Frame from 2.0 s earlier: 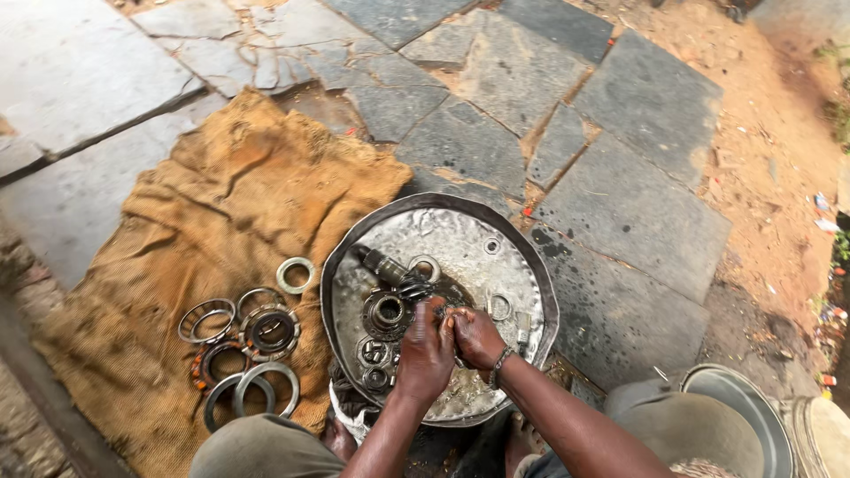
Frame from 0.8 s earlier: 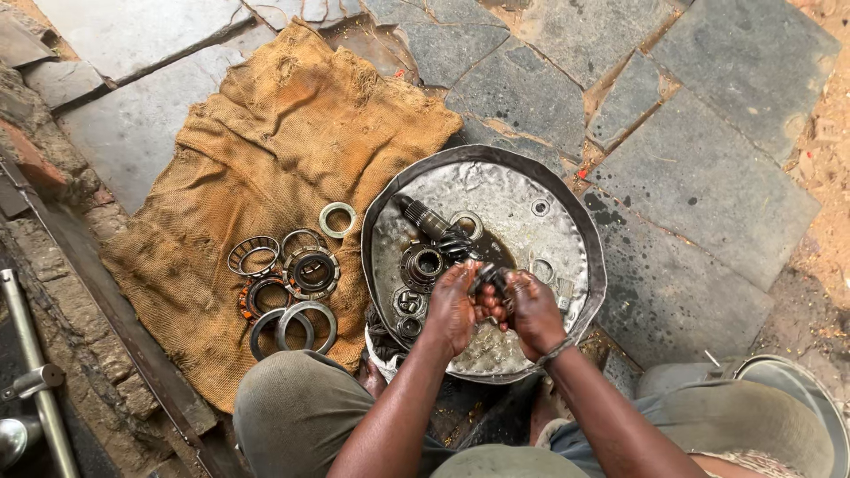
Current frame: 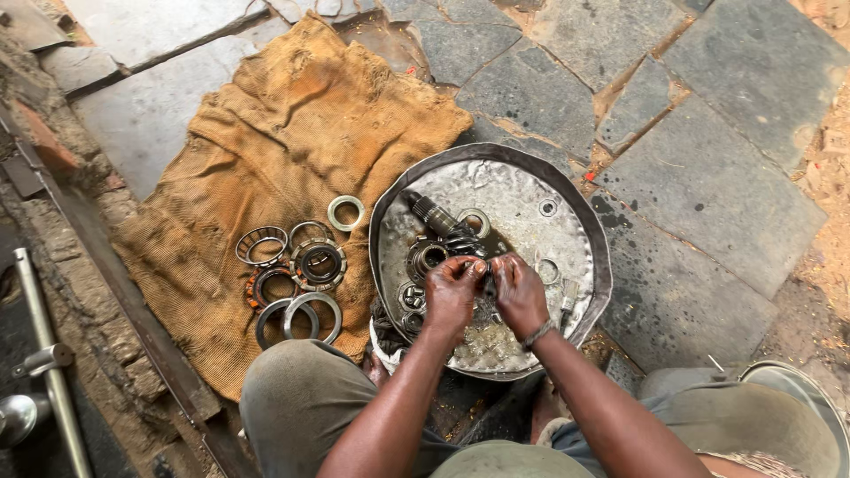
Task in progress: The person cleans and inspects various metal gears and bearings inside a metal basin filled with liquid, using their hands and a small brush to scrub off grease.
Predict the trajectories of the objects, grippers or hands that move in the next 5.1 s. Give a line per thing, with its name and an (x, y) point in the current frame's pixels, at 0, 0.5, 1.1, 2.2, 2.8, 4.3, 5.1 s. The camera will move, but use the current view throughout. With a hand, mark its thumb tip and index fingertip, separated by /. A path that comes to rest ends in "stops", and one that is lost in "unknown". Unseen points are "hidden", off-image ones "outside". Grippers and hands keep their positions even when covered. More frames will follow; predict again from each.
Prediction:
small dark metal gear shaft: (487, 279) (495, 275) (477, 265) (464, 269) (468, 276) (476, 299) (484, 299)
small greasy brown rag: hidden hidden hidden (499, 275) (486, 276) (499, 307) (506, 293)
left hand: (482, 268)/(483, 264) (489, 274)/(490, 258) (476, 266)/(474, 260) (452, 246)/(479, 246) (463, 247)/(484, 248) (453, 251)/(463, 287) (479, 286)/(479, 279)
right hand: (496, 262)/(496, 272) (506, 262)/(499, 261) (494, 275)/(489, 264) (484, 274)/(501, 255) (472, 278)/(472, 267) (488, 292)/(483, 286) (504, 279)/(501, 273)

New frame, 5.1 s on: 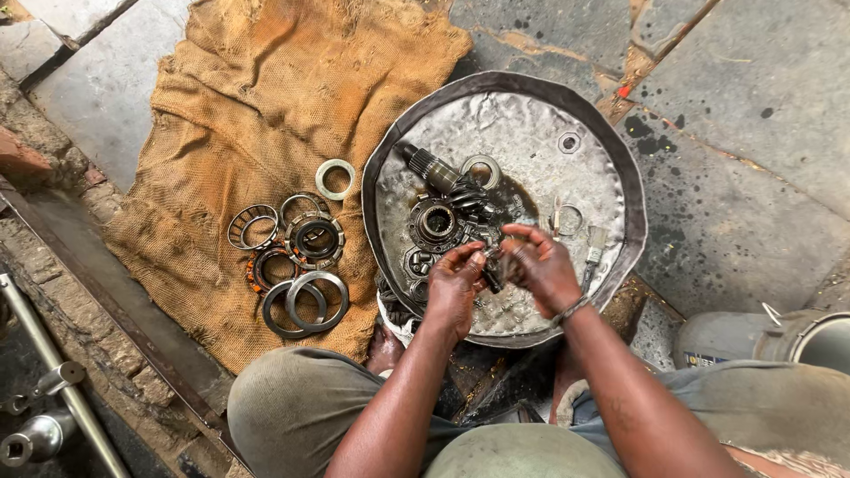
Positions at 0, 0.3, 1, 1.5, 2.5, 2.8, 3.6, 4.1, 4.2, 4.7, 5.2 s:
small dark metal gear shaft: (487, 272) (482, 265) (480, 269) (482, 256) (490, 256) (492, 255) (499, 262) (493, 263) (492, 262) (495, 263) (500, 259)
small greasy brown rag: (513, 263) (517, 251) (514, 241) (508, 238) (507, 251) (520, 238) (522, 269) (518, 255) (518, 254) (524, 269) (525, 274)
left hand: (481, 259)/(482, 249) (484, 270)/(469, 249) (494, 276)/(486, 259) (495, 267)/(486, 244) (506, 265)/(498, 244) (508, 263)/(498, 241) (489, 238)/(499, 247) (482, 243)/(487, 248) (481, 239)/(488, 247) (484, 241)/(497, 247) (489, 246)/(498, 247)
right hand: (509, 248)/(506, 239) (512, 250)/(520, 232) (511, 239)/(507, 225) (503, 253)/(485, 242) (496, 257)/(484, 252) (510, 241)/(497, 234) (508, 246)/(504, 244) (497, 257)/(499, 250) (499, 262)/(500, 248) (510, 256)/(505, 248) (513, 245)/(516, 267)

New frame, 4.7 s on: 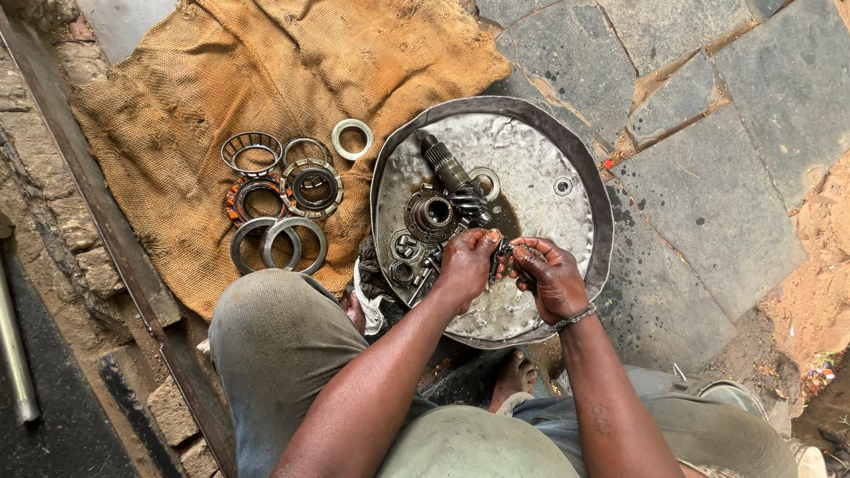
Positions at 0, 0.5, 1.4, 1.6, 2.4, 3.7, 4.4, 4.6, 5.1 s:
small dark metal gear shaft: (499, 256) (505, 254) (500, 256) (500, 260) (507, 245) (495, 245) (498, 253) (499, 265) (462, 232)
small greasy brown rag: (525, 268) (522, 274) (526, 267) (530, 259) (549, 219) (527, 259) (528, 256) (525, 253) (537, 252)
left hand: (497, 234)/(504, 243) (502, 238)/(506, 243) (500, 231)/(492, 224) (501, 245)/(501, 240) (498, 238)/(507, 225) (505, 230)/(505, 220) (492, 232)/(501, 239) (504, 250)/(508, 260) (481, 230)/(463, 218)
right hand: (517, 253)/(512, 246) (521, 245)/(514, 266) (523, 248)/(514, 254) (512, 253)/(512, 254) (535, 202)/(530, 216) (509, 258)/(512, 246) (529, 254)/(526, 237) (516, 249)/(512, 245) (522, 261)/(533, 245)

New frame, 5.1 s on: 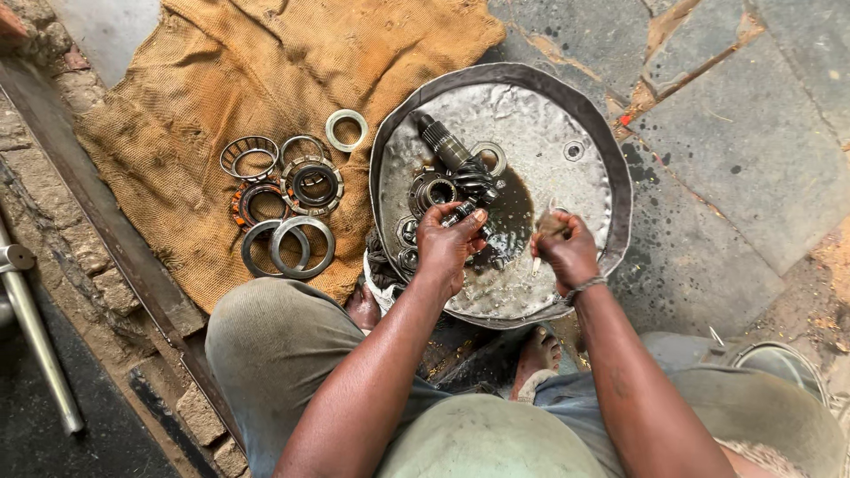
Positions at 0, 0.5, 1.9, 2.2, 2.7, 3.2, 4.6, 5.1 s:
small dark metal gear shaft: (464, 216) (446, 234) (460, 229) (465, 228) (482, 227) (482, 230) (492, 231) (497, 222)
small greasy brown rag: (551, 226) (512, 241) (537, 218) (526, 213) (518, 222) (524, 218) (519, 265) (525, 272)
left hand: (481, 212)/(464, 202) (463, 237)/(444, 225) (458, 217)/(465, 228) (470, 218)/(476, 226) (483, 216)/(491, 227) (483, 214)/(491, 230) (497, 224)/(485, 204) (507, 221)/(493, 199)
right hand: (536, 237)/(547, 218) (515, 246)/(513, 237) (542, 207)/(535, 198) (508, 232)/(509, 195) (509, 231)/(499, 218) (517, 226)/(500, 211) (521, 238)/(519, 235) (520, 248)/(523, 238)

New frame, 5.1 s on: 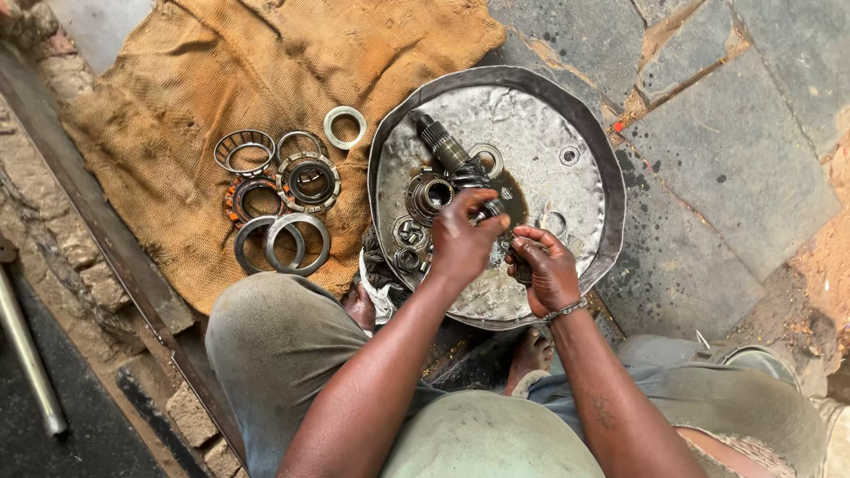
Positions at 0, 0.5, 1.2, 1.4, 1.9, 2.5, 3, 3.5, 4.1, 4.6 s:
small dark metal gear shaft: (495, 216) (501, 223) (501, 230) (501, 233) (500, 229) (500, 229) (501, 235) (499, 231) (502, 233) (482, 248)
small greasy brown rag: (521, 267) (526, 262) (534, 253) (534, 252) (540, 251) (527, 259) (517, 266) (527, 260) (523, 269) (509, 267)
left hand: (506, 215)/(492, 193) (501, 221)/(495, 203) (488, 218)/(497, 224) (490, 220)/(494, 225) (488, 218)/(488, 218) (495, 219)/(484, 223) (492, 229)/(480, 217) (490, 224)/(484, 225) (500, 224)/(497, 210) (476, 232)/(480, 234)
right hand: (516, 243)/(519, 233) (505, 249)/(508, 229) (505, 249)/(514, 229) (508, 250)/(516, 229) (518, 244)/(523, 236) (518, 243)/(520, 237) (518, 244)/(520, 242) (513, 251)/(514, 242) (518, 250)/(517, 240) (498, 267)/(500, 264)

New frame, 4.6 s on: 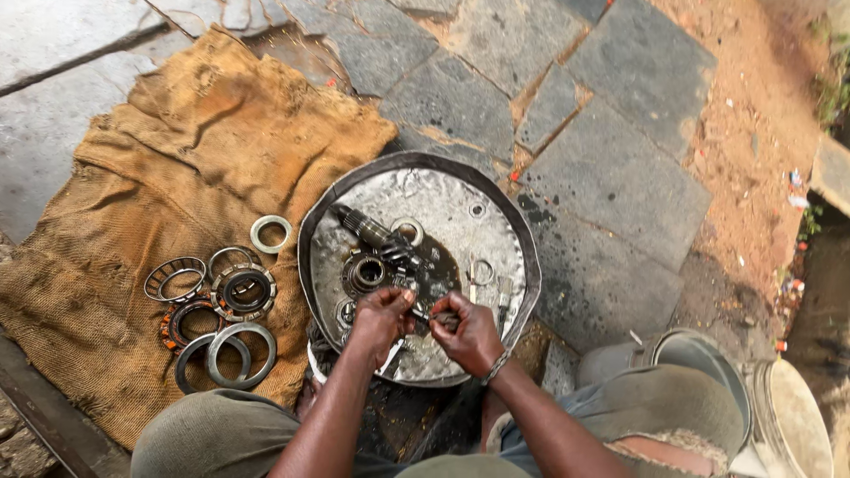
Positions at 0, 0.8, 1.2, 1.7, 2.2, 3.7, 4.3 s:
small dark metal gear shaft: (417, 309) (422, 306) (425, 313) (437, 319) (434, 330) (408, 308) (405, 326)
small greasy brown rag: (445, 320) (446, 338) (445, 341) (465, 317) (466, 343) (470, 311) hidden
left hand: (409, 297)/(413, 297) (414, 296)/(407, 288) (418, 302)/(413, 281) (432, 330)/(429, 319) (422, 332)/(430, 326) (418, 315)/(407, 307) (405, 319)/(401, 309)
right hand: (435, 323)/(436, 319) (437, 316)/(441, 314) (440, 316)/(433, 310) (451, 318)/(453, 312) (451, 322)/(451, 323) (468, 321)/(471, 303) (455, 314)/(439, 301)

